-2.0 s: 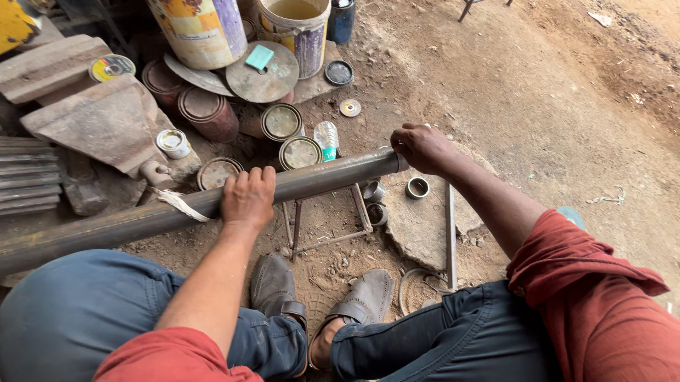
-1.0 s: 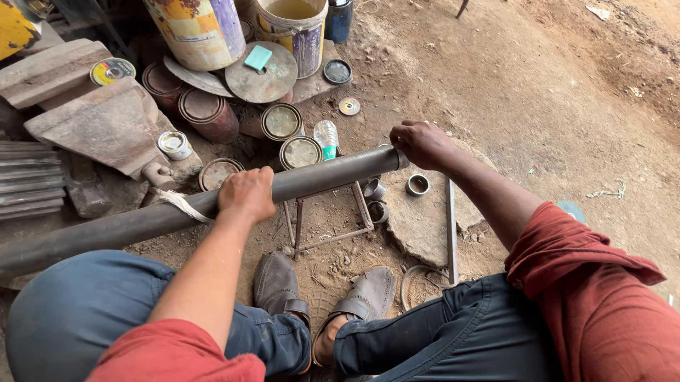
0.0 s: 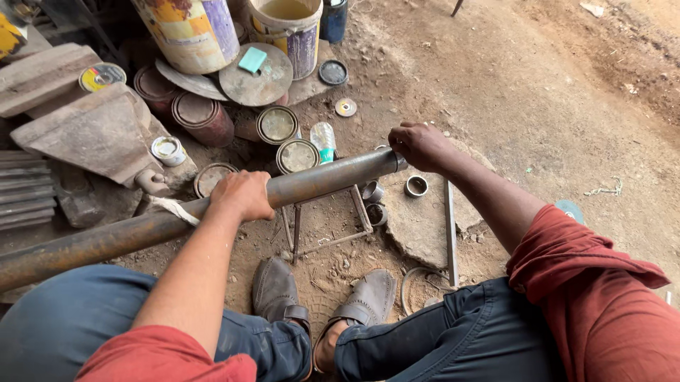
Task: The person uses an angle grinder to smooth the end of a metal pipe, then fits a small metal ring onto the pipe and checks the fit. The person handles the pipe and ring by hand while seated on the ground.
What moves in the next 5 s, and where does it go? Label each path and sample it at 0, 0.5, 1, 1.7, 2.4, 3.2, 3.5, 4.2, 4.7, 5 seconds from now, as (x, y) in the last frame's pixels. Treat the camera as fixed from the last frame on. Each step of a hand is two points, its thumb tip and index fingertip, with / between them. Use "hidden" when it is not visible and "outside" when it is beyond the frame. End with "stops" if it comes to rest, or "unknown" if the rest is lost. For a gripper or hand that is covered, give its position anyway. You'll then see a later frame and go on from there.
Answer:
long metal pipe: (202, 214) (204, 211) (203, 209) (200, 213) (204, 213) (208, 210) (202, 217) (213, 214) (226, 206) (234, 204)
left hand: (268, 215)/(263, 190) (265, 213)/(260, 190) (276, 213)/(266, 185) (276, 214)/(269, 188) (280, 214)/(272, 187) (270, 204)/(268, 183) (279, 218)/(277, 191) (278, 215)/(265, 188) (282, 216)/(274, 195) (282, 216)/(278, 192)
right hand: (393, 143)/(395, 145) (392, 143)/(394, 143) (392, 143)/(394, 143) (393, 147)/(395, 147) (395, 147)/(395, 147) (396, 146)/(398, 148) (396, 149)/(397, 150) (392, 153)/(393, 151) (428, 149)/(426, 152) (427, 198)/(426, 192)

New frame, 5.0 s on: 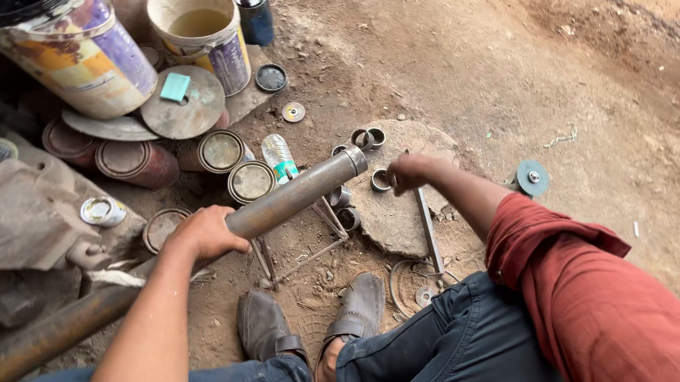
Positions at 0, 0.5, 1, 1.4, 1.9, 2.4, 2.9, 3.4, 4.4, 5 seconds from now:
long metal pipe: (191, 253) (200, 242) (212, 233) (206, 239) (192, 248) (173, 257) (166, 264) (165, 258) (157, 270) (169, 263)
small metal ring: (357, 160) (356, 161) (383, 144) (362, 159) (359, 187) stops
left hand: (247, 252)/(237, 226) (247, 252)/(240, 222) (246, 250)/(240, 221) (246, 251)/(241, 222) (248, 252)/(240, 219) (242, 246)/(229, 216) (234, 240)/(223, 213) (235, 249)/(223, 213) (243, 251)/(228, 219) (245, 246)/(231, 218)
right hand: (394, 193)/(392, 187) (362, 177)/(343, 148) (385, 151)/(378, 132) (359, 156)/(354, 149) (340, 155)/(338, 137) (347, 171)/(333, 126) (355, 201)/(341, 152) (337, 212)/(335, 149) (342, 211)/(344, 152) (351, 214)/(356, 152)

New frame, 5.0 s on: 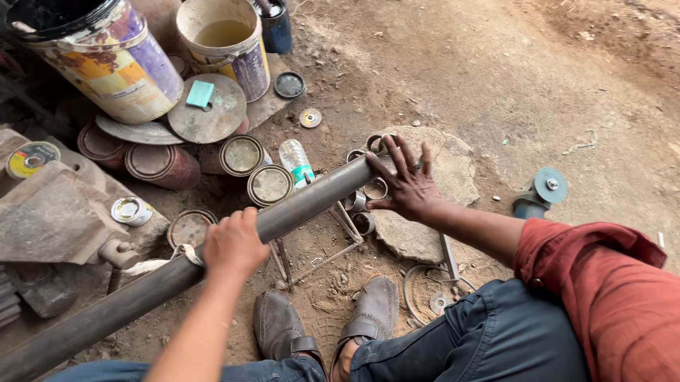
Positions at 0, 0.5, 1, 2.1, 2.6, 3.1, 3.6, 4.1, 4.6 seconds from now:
long metal pipe: (197, 263) (223, 244) (271, 218) (286, 214) (289, 211) (302, 192) (300, 190) (302, 191) (307, 189)
small metal ring: (375, 189) (375, 189) (375, 189) (379, 188) (390, 157) (380, 161) (375, 160) (371, 168) (369, 168)
left hand: (266, 247)/(253, 221) (264, 252)/(258, 229) (268, 244)/(259, 221) (274, 246)/(260, 221) (270, 250)/(248, 223) (397, 171)/(371, 133) (390, 167)/(369, 158) (383, 172)/(364, 160) (385, 172)/(364, 163)
right hand: (368, 216)/(371, 155) (358, 218)/(362, 167) (359, 219)/(373, 178) (378, 199)/(376, 194) (403, 160)/(402, 167) (391, 161)/(385, 148) (378, 127)/(351, 121) (399, 111)/(358, 108) (425, 150)/(404, 145)

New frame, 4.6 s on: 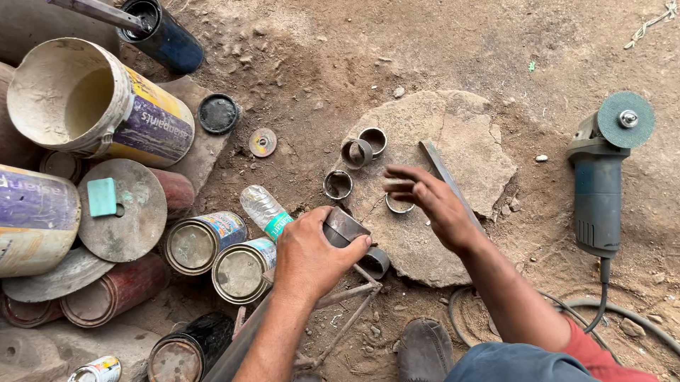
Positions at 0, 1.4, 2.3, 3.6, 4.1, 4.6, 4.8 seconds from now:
long metal pipe: (266, 316) (299, 300) (298, 299) (298, 300) (293, 310) (291, 317) (293, 317)
left hand: (367, 241)/(338, 227) (357, 235)/(330, 211) (353, 234)/(336, 214) (357, 240)/(328, 204) (356, 223)/(325, 194) (334, 216)/(342, 187) (339, 216)/(351, 206)
right hand: (416, 187)/(388, 168) (409, 224)/(401, 207) (407, 227)/(399, 211) (405, 230)/(397, 214) (424, 227)/(423, 223) stops

